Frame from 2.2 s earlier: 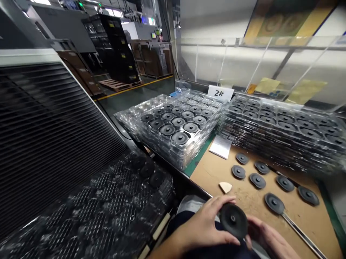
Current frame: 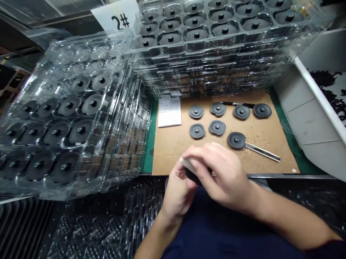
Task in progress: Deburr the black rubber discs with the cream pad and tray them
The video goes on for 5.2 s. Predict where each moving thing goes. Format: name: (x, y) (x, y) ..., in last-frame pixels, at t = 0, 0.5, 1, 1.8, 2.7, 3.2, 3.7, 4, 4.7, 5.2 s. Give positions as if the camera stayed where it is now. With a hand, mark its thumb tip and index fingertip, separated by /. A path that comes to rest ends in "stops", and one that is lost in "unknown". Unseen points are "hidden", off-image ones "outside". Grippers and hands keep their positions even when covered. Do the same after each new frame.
cream wedge-shaped pad: (188, 165) (185, 170) (182, 176) (216, 157) (194, 166) (213, 155) (192, 169) (179, 171) (197, 148) (214, 191)
black rubber disc: (193, 175) (205, 189) (196, 168) (189, 157) (196, 178) (194, 178) (198, 186) (197, 188) (203, 166) (188, 162)
left hand: (196, 181)/(192, 150) (204, 182)/(203, 160) (195, 176)/(203, 162) (181, 160)/(183, 145) (198, 184)/(197, 159) (184, 179)/(196, 160) (195, 176)/(204, 168) (192, 167)/(203, 165) (201, 172)/(195, 149) (190, 172)/(182, 148)
right hand: (197, 175)/(185, 167) (206, 188)/(188, 184) (195, 177)/(182, 170) (216, 156)/(210, 152) (212, 173)/(198, 173) (214, 156)/(206, 153) (210, 169)/(195, 165) (203, 167)/(190, 168) (218, 161)/(206, 152) (218, 181)/(208, 174)

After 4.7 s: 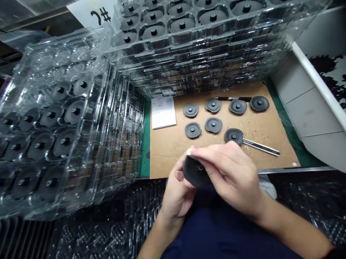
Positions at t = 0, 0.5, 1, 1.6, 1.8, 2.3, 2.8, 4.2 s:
cream wedge-shaped pad: (189, 153) (210, 198) (208, 158) (202, 157) (201, 156) (198, 155) stops
black rubber disc: (198, 170) (181, 168) (174, 166) (191, 170) (198, 169) (199, 179) (201, 186) (203, 175)
left hand: (195, 178)/(190, 152) (183, 179)/(174, 152) (164, 178)/(168, 153) (197, 184)/(168, 154) (208, 183)/(173, 158) (209, 194)/(180, 149) (211, 203)/(192, 152) (212, 188)/(199, 165)
right hand: (213, 165)/(199, 156) (215, 186)/(203, 180) (208, 160)/(199, 156) (205, 167)/(197, 164) (210, 164)/(202, 160) (209, 181)/(201, 166) (213, 191)/(204, 176) (220, 179)/(213, 173)

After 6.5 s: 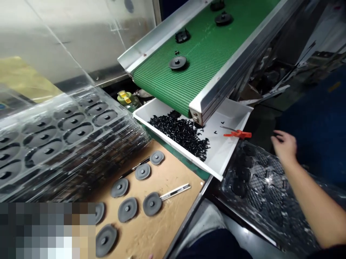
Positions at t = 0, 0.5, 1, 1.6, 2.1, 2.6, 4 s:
black rubber disc: (178, 63) (178, 63) (135, 105) outside outside outside hidden
right hand: (272, 134)/(275, 129) (173, 54)/(187, 52) (123, 142)/(128, 106) outside outside outside outside

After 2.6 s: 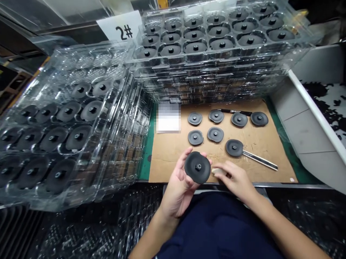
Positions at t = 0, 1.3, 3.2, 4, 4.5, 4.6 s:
cream wedge-shaped pad: (217, 171) hidden hidden hidden (204, 149) (209, 147)
black rubber disc: (198, 167) hidden (200, 179) (199, 173) (198, 170) (198, 170)
right hand: (219, 173)/(214, 169) (209, 170)/(195, 166) (211, 161)/(196, 160) (214, 166)/(199, 165) (214, 157)/(202, 153) (216, 154)/(205, 150)

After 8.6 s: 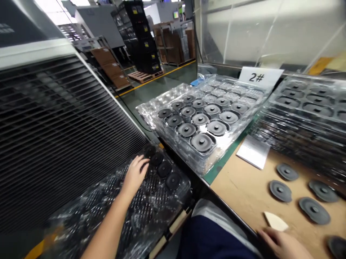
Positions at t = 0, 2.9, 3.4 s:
black rubber disc: hidden outside (295, 215)
left hand: (148, 164)/(149, 161) (259, 205)/(262, 188) (303, 237)/(289, 197)
right hand: (259, 230)/(261, 243) outside (305, 217)/(290, 205)

